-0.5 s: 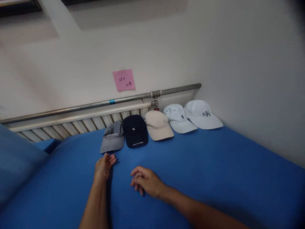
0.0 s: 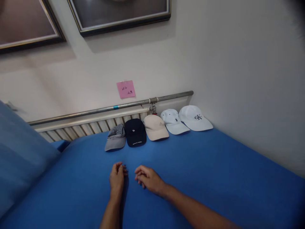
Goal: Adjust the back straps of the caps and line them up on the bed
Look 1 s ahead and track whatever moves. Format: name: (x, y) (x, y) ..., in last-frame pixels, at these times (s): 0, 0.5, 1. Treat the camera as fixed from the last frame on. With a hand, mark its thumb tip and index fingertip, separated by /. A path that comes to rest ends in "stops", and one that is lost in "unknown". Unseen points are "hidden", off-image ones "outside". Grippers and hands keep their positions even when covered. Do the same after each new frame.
left hand: (122, 164)/(122, 163) (144, 174)/(138, 167) (154, 163)/(131, 142)
right hand: (139, 178)/(135, 175) (170, 181)/(165, 172) (191, 154)/(192, 130)

